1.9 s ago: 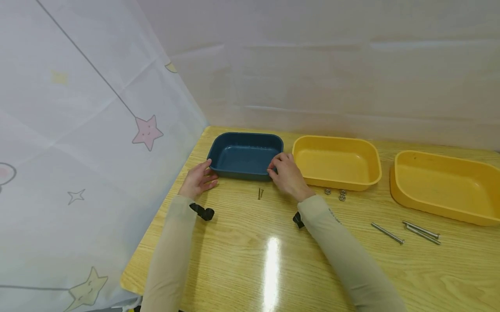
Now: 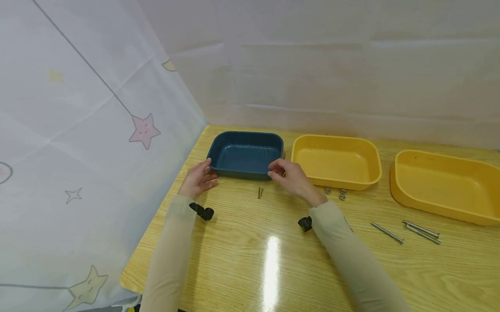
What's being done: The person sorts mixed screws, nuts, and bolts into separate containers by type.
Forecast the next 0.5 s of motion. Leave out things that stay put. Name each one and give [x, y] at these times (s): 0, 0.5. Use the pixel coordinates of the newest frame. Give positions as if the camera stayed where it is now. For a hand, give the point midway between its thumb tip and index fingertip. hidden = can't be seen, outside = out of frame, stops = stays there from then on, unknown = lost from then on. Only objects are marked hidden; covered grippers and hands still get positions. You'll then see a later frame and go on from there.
right hand: [262, 173] [258, 189]

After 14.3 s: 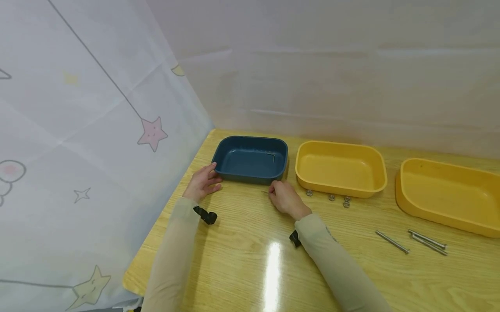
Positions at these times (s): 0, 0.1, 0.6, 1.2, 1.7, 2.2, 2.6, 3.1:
small dark screw: [266, 192] [267, 192] [267, 192] [266, 190] [266, 183] [267, 174] stops
right hand: [263, 193] [264, 193] [264, 193] [263, 191] [263, 186] [264, 176] stops

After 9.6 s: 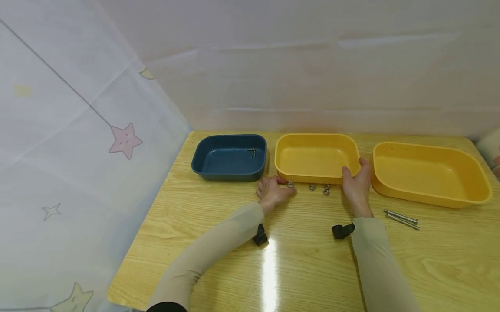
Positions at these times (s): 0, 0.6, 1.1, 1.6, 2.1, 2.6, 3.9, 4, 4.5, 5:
silver hex nut: [291, 185] [290, 185] [291, 185] [290, 184] [289, 186] [287, 189] [290, 167] [291, 167] [294, 170] [295, 171]
left hand: [285, 188] [285, 186] [286, 187] [285, 188] [285, 189] [282, 192] [284, 169] [286, 169] [289, 173] [290, 173]

